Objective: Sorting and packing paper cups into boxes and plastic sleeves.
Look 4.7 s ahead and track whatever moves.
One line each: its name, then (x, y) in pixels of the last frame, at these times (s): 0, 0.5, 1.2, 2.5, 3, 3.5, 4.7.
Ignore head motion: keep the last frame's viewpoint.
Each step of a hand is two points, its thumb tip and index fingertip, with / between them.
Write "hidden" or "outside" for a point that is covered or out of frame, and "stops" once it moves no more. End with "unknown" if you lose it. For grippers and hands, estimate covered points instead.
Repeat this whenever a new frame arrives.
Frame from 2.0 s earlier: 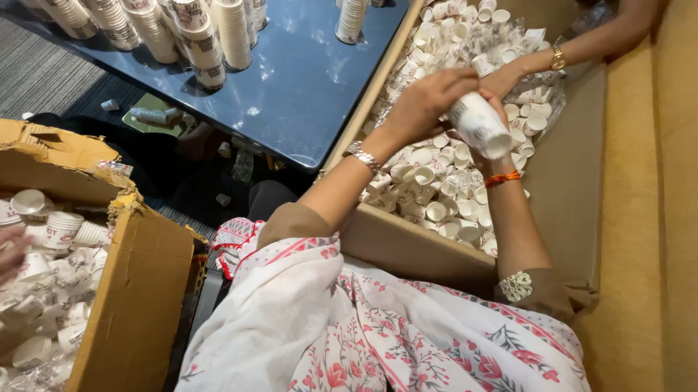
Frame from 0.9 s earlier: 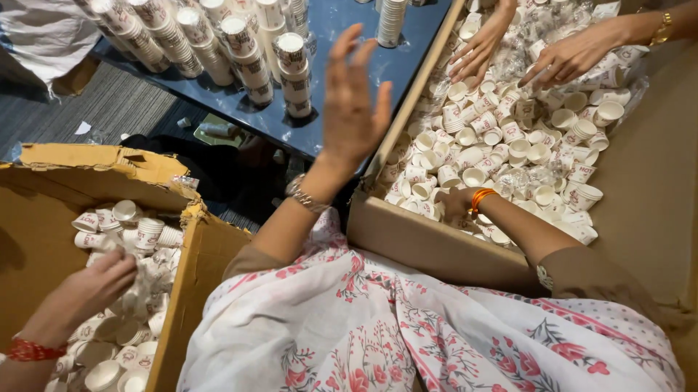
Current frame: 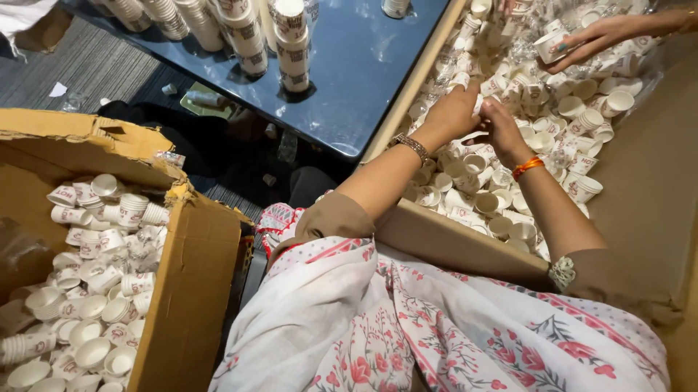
tall stack of paper cups: hidden hidden hidden hidden (512, 97) (490, 116) (495, 97)
left hand: (479, 120)/(475, 82) (485, 112)/(461, 90) (469, 121)/(457, 99) (469, 118)/(462, 96) (463, 116)/(470, 88) (489, 134)/(496, 101) (503, 110)/(495, 86)
right hand: (487, 102)/(479, 113) (431, 198)/(447, 189) (442, 175)/(435, 168) (444, 162)/(449, 165) (521, 97)/(521, 91) (501, 117)/(500, 104) (502, 95)/(502, 87)

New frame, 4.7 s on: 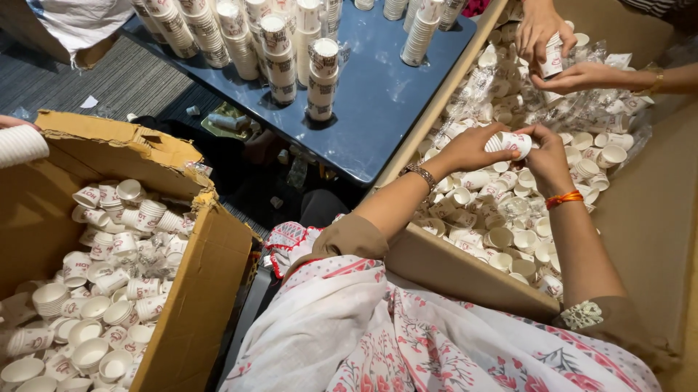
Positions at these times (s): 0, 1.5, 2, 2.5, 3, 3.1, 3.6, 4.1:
tall stack of paper cups: (508, 145) (497, 141) (495, 145) (493, 149) (492, 145) (493, 144) (498, 141) (504, 166)
short stack of paper cups: hidden hidden hidden hidden hidden hidden (503, 184) (545, 173)
white paper cup: hidden hidden hidden hidden hidden hidden (525, 163) (590, 153)
left hand: (516, 157)/(509, 136) (512, 151)/(494, 128) (511, 155)/(493, 134) (505, 159)/(490, 137) (504, 155)/(489, 132) (505, 153)/(490, 130) (511, 149)/(496, 132) (516, 182)/(513, 157)
right hand: (514, 144)/(515, 136) (428, 226)/(428, 227) (409, 224)/(404, 200) (421, 231)/(405, 216) (426, 238)/(436, 230) (425, 242)/(427, 217) (510, 179)/(509, 161) (572, 171)/(573, 144)

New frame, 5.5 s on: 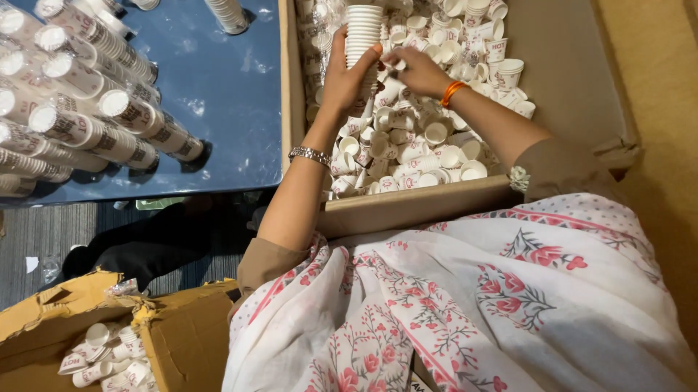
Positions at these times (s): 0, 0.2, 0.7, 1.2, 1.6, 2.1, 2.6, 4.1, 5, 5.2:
tall stack of paper cups: (363, 38) (361, 25) (387, 35) (368, 29) (392, 55) (417, 50) (398, 64) (223, 111) stops
short stack of paper cups: hidden hidden hidden hidden outside (437, 25) hidden hidden hidden hidden
left hand: (378, 50)/(355, 24) (378, 40)/(345, 4) (409, 57)/(382, 15) (389, 46)/(359, 6) (403, 76)/(383, 23) (408, 98)/(397, 43) (404, 92)/(398, 37) (283, 119)/(285, 107) (357, 72)/(345, 64) (351, 71)/(341, 70)
right hand: (389, 76)/(385, 64) (392, 121)/(382, 97) (373, 86)/(368, 71) (401, 115)/(387, 111) outside (444, 25)/outside (416, 51)/(405, 27) (440, 80)/(423, 64) (423, 90)/(413, 79) (425, 85)/(418, 74)

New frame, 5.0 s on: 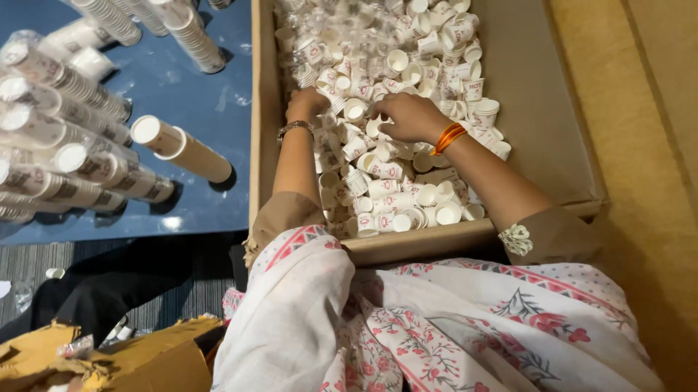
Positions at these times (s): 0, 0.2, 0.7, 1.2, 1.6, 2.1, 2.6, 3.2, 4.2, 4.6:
clear printed plastic sleeve: hidden hidden hidden (368, 73) (341, 83) (329, 80) (383, 86) (356, 114) (388, 123) (389, 124)
left hand: (325, 109)/(314, 100) (320, 107)/(311, 105) (346, 87)/(353, 78) (326, 118)/(338, 113) (352, 96)/(358, 95) (365, 108)/(385, 115) (375, 112)/(375, 116) (356, 103)/(356, 110) (345, 93)/(347, 93) (348, 97)/(348, 101)
right hand: (385, 129)/(376, 119) (387, 125)/(380, 114) (391, 77)/(380, 73) (388, 85)/(381, 60) (371, 89)/(361, 70) (373, 88)/(356, 77) (373, 103)/(368, 99) (374, 91)/(369, 78) (379, 88)/(378, 84) (382, 83)/(378, 67)

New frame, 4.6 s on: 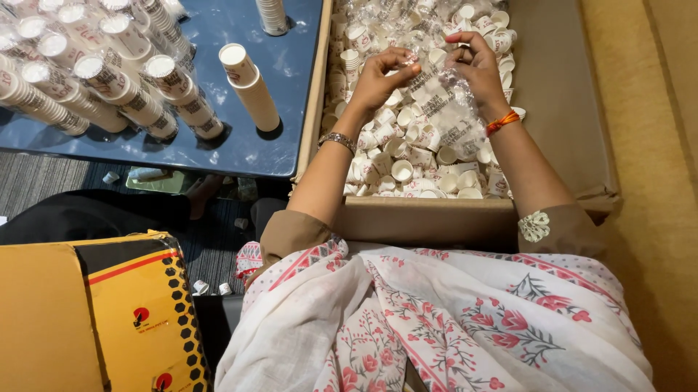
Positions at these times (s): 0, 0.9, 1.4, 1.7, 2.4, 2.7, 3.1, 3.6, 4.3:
tall stack of paper cups: (251, 89) (251, 89) (251, 89) (251, 89) (251, 89) (251, 89) (251, 89) (251, 89) (256, 59)
clear printed plastic sleeve: (447, 103) (421, 45) (277, 50) (268, 36) (290, 49) (285, 56) (283, 56) (261, 48) (257, 50)
left hand: (416, 68)/(413, 73) (367, 13)/(369, 24) (190, 32)/(207, 41) (186, 34)/(204, 44) (213, 42)/(216, 50) (209, 45)/(215, 52) (217, 50)/(230, 67) (233, 67)/(243, 79) (244, 83)/(245, 92)
right hand: (449, 63)/(450, 46) (413, 23)/(385, 32) (271, 30)/(248, 23) (265, 22)/(255, 16) (262, 44)/(259, 31) (264, 51)/(263, 40) (272, 61)/(271, 35) (270, 57)/(268, 53) (277, 83)/(266, 76)

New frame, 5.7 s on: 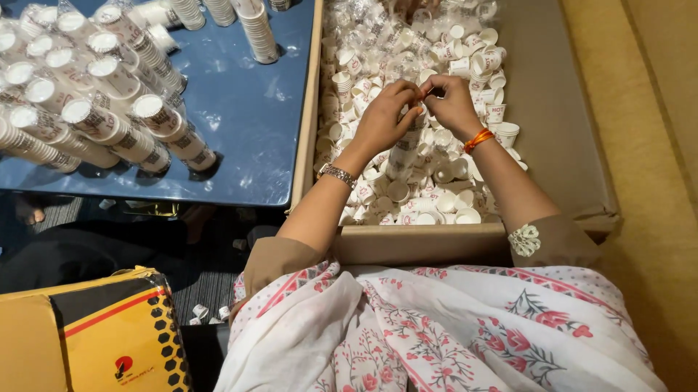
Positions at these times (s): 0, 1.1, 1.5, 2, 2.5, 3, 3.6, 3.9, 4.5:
tall stack of paper cups: (406, 139) (409, 148) (405, 162) (409, 172) (415, 160) (393, 143) (394, 113) (200, 125) (176, 115)
clear printed plastic sleeve: (406, 135) (409, 144) (405, 158) (409, 168) (414, 156) (393, 139) (393, 112) (197, 125) (176, 114)
left hand: (420, 110)/(417, 99) (407, 108)/(401, 112) (414, 121)/(407, 122) (418, 130)/(410, 132) (407, 126)/(402, 125) (379, 96)/(375, 92) (398, 119)/(400, 68) (247, 131)/(212, 123) (212, 129)/(184, 147)
right hand: (428, 99)/(421, 98) (422, 103)/(416, 102) (418, 107)/(415, 111) (418, 115)/(412, 109) (409, 110)/(405, 93) (391, 121)/(389, 95) (415, 75)/(399, 82) (385, 114)/(379, 108) (385, 140)/(384, 133)

